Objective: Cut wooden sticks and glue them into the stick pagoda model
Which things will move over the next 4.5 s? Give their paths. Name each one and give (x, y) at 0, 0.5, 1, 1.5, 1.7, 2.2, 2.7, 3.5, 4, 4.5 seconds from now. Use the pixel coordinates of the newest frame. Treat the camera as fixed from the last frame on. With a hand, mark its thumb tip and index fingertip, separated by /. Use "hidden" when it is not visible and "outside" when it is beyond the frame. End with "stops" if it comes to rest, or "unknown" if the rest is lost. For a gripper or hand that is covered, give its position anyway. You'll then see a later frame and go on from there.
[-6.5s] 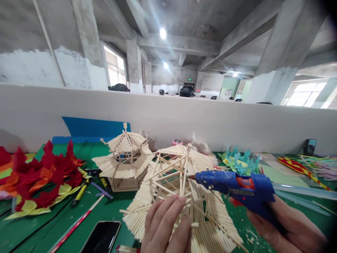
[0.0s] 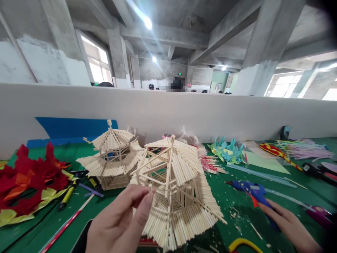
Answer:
blue hot glue gun: (253, 192) (258, 212) stops
short wooden stick piece: (151, 189) (172, 178) (173, 183) (171, 173) (171, 173) (172, 171) (173, 171) (173, 169) stops
left hand: (151, 195)/(151, 190) (172, 175)/(174, 183) (175, 175)/(178, 186) (161, 196)/(173, 183) (165, 195)/(176, 181) (166, 195)/(176, 183) (165, 194)/(176, 182) (165, 190)/(175, 179) (168, 188)/(176, 175) (163, 187)/(176, 173)
right hand: (262, 204)/(259, 201) (223, 198)/(222, 172) (178, 194)/(176, 157) (179, 188)/(172, 162) (178, 186)/(171, 160) (181, 184)/(172, 162) (180, 185)/(174, 159) (179, 187)/(175, 159) (180, 188)/(173, 162) (181, 188)/(172, 163)

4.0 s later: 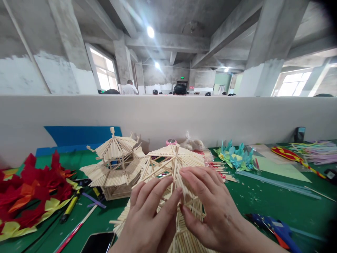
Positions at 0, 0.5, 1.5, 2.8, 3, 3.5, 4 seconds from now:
short wooden stick piece: (179, 183) (178, 182) (178, 179) (182, 190) stops
left hand: (173, 207)/(182, 191) (167, 205)/(182, 189) (166, 206)/(180, 191) outside/(151, 252) outside outside outside
right hand: (187, 206)/(178, 177) (189, 207)/(178, 178) (187, 208)/(176, 175) outside/(285, 249) outside outside outside

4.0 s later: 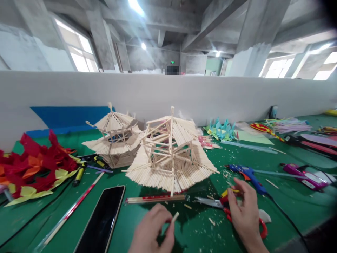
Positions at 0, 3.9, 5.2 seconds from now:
wooden stick piece: (174, 219) (172, 133) (170, 134)
right hand: (229, 187)/(233, 178) (179, 130)/(179, 140) (177, 143)/(169, 124)

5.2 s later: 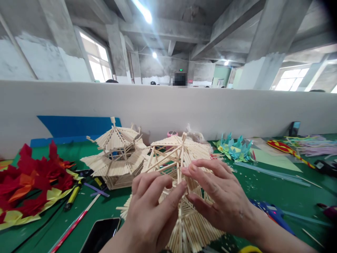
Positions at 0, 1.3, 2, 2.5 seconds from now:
left hand: (170, 196)/(186, 185) (168, 190)/(187, 179) stops
right hand: (193, 192)/(185, 170) (194, 191)/(194, 168) (194, 190)/(194, 176) (195, 190)/(197, 171)

